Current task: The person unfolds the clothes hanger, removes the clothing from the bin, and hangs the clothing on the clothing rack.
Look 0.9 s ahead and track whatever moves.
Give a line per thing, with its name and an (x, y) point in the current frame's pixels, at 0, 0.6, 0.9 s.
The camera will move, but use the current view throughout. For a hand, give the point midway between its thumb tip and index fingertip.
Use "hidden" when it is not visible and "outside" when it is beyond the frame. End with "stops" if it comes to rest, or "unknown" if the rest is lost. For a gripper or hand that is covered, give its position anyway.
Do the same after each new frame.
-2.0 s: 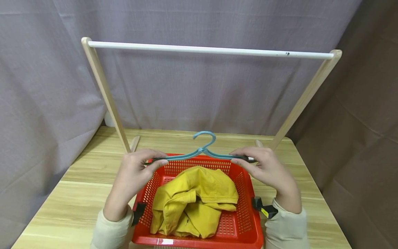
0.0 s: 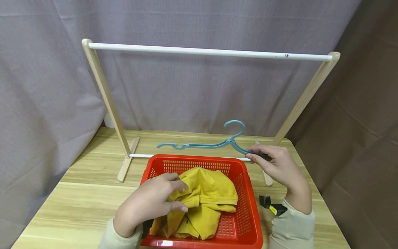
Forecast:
left hand: (195, 200) (193, 191) (185, 172)

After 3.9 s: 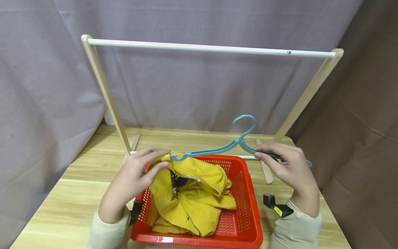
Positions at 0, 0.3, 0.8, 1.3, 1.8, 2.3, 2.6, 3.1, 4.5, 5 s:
light blue folding clothes hanger: (239, 140) (237, 143) (220, 145) (210, 145) (225, 143) (205, 153) (212, 149) (211, 151) (189, 165) (189, 162)
left hand: (176, 157) (171, 155) (180, 157) (181, 157) (166, 151) (187, 158) (184, 161) (186, 162) (195, 166) (195, 167)
right hand: (261, 155) (260, 157) (242, 159) (235, 157) (248, 154) (233, 163) (238, 160) (238, 161) (216, 172) (216, 169)

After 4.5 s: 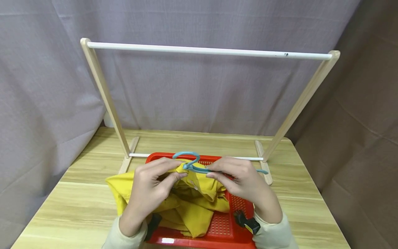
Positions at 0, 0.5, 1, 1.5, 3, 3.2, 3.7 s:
light blue folding clothes hanger: (188, 167) (188, 164) (181, 154) (172, 152) (148, 148) (146, 146) (144, 148)
yellow printed T-shirt: (182, 199) (182, 199) (182, 196) (177, 195) (173, 192) stops
left hand: (193, 168) (193, 169) (187, 160) (180, 160) (158, 156) (154, 154) (153, 155)
right hand: (215, 173) (215, 171) (213, 176) (203, 183) (215, 189) (219, 196) (239, 172)

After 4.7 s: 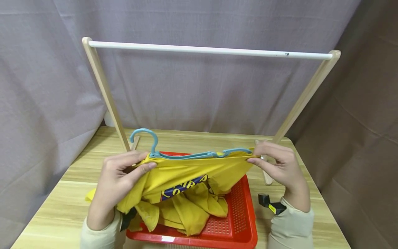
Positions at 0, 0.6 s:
light blue folding clothes hanger: (155, 154) (164, 159)
left hand: (161, 163) (171, 166)

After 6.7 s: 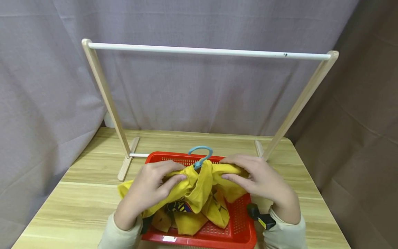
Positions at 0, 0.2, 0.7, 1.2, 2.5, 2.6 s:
light blue folding clothes hanger: (199, 165) (199, 165) (197, 162) (199, 164) (201, 158) (202, 156)
left hand: (194, 174) (194, 173) (192, 172) (196, 172) (191, 165) (188, 164)
right hand: (227, 172) (233, 172) (238, 173) (230, 173) (232, 169) (233, 167)

